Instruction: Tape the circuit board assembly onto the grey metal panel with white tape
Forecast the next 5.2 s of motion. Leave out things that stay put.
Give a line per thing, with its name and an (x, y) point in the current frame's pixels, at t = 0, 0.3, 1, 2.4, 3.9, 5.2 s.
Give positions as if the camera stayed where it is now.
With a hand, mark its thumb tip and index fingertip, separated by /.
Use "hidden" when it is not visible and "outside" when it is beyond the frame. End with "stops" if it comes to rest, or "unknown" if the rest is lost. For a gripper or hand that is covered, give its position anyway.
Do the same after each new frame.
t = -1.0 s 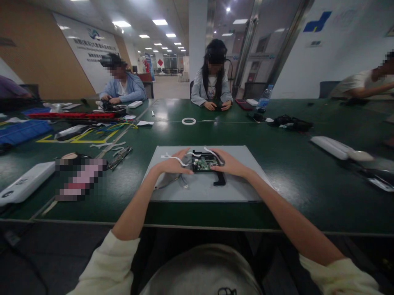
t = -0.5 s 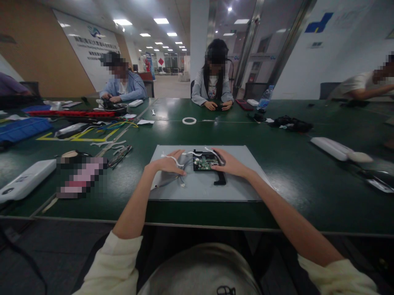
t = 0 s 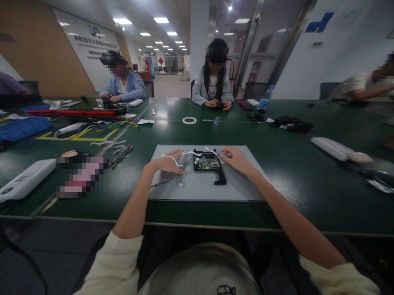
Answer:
white tape strip: (173, 159) (177, 153) (178, 150) (174, 145) (191, 161) (190, 160)
white tape strip: (192, 153) (193, 154) (194, 154) (187, 149) (174, 154) (174, 154)
left hand: (184, 175)/(184, 150) (189, 159)/(189, 146) (193, 154)/(191, 156) (184, 144)/(184, 148) (203, 171)/(207, 159) (203, 172)/(207, 159)
right hand: (221, 156)/(219, 152) (219, 156)/(220, 157) (220, 156)/(220, 156) (209, 171)/(206, 154) (222, 157)/(223, 158) (222, 159)/(222, 160)

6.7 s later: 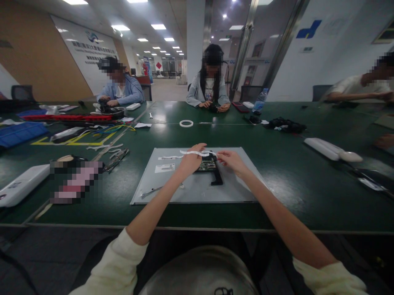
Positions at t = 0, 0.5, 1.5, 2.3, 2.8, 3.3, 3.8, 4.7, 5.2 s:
white tape strip: (194, 152) (201, 158) (202, 158) (202, 158) (201, 158) (201, 157) (202, 158) (204, 159) (220, 161)
left hand: (198, 155)/(207, 145) (203, 159)/(209, 152) (204, 159)/(209, 154) (206, 160)/(209, 159) (205, 160)/(209, 159) (204, 160)/(209, 157) (204, 159)/(208, 157) (208, 157)/(208, 145) (214, 155)/(212, 169)
right hand: (217, 156)/(216, 156) (220, 160)/(218, 157) (219, 160)/(216, 158) (216, 161)/(217, 158) (218, 163)/(216, 159) (221, 164)/(217, 163) (223, 163)/(218, 163) (213, 159)/(215, 165) (223, 160)/(227, 167)

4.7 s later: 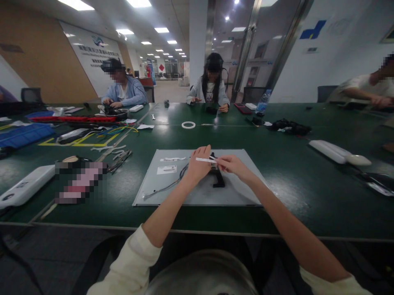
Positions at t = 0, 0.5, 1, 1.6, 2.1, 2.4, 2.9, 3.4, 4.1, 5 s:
white tape strip: (206, 161) (222, 164) (221, 174) stops
white tape strip: (174, 159) (174, 159) (174, 159) (174, 159) (174, 159) (174, 159) (174, 160) (177, 160) (179, 162) (184, 138)
left hand: (210, 159)/(210, 147) (216, 157)/(214, 171) (215, 174)/(213, 180) (214, 176)/(210, 179) (204, 178)/(203, 180) (175, 158)/(175, 160) (167, 157)/(165, 159) (176, 160)/(176, 158) (180, 162)/(179, 164) (180, 163)/(182, 153)
right hand: (215, 161)/(217, 167) (225, 162)/(229, 169) (226, 171)/(230, 178) (223, 174)/(230, 178) (230, 173)/(234, 173) (232, 171)/(234, 171) (230, 172)/(232, 173) (230, 172)/(231, 173) (215, 167)/(212, 158) (198, 157)/(194, 156)

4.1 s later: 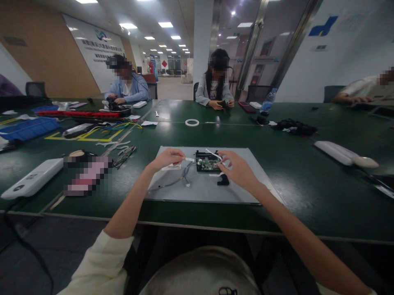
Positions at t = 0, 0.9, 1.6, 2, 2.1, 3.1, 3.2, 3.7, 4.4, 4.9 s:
white tape strip: (187, 159) (192, 137) (187, 154) (189, 162) (188, 162) (185, 168) stops
left hand: (185, 159)/(184, 162) (185, 161)/(187, 151) (186, 169)/(187, 168) (188, 172)/(187, 169) (188, 172)/(186, 169) (187, 172)/(188, 164) (187, 171)/(189, 166) (186, 168)/(190, 160) (184, 164)/(189, 158) (184, 164)/(189, 162)
right hand: (220, 165)/(217, 156) (203, 155)/(199, 154) (197, 164)/(194, 163) (196, 161)/(192, 157) (194, 163)/(190, 160) (190, 173)/(188, 173) (189, 174)/(188, 173) (187, 180)/(187, 177) (187, 181)/(189, 180) (186, 181)/(188, 181)

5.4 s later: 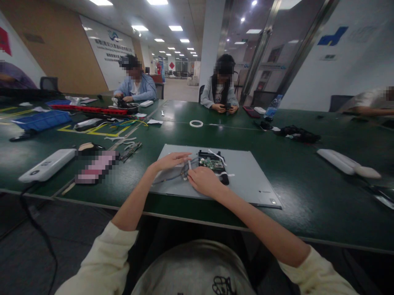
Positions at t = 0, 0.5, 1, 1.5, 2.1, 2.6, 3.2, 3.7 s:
grey metal panel: (211, 174) (211, 174) (211, 174) (214, 171) (268, 169) (295, 171) (305, 174) (318, 174)
circuit board assembly in black frame: (212, 163) (212, 163) (212, 163) (215, 161) (262, 158) (289, 162) (299, 163) (314, 164)
left hand: (187, 160)/(193, 155) (187, 164)/(192, 159) (186, 162)/(191, 157) (178, 150)/(182, 144) (182, 155)/(185, 151) (185, 156)/(188, 153) stops
right hand: (189, 177)/(191, 178) (188, 178)/(191, 178) (185, 183)/(184, 175) (186, 189)/(179, 177) (224, 155)/(224, 150) (247, 156)/(250, 148) (260, 156)/(268, 152) (272, 154)/(281, 151)

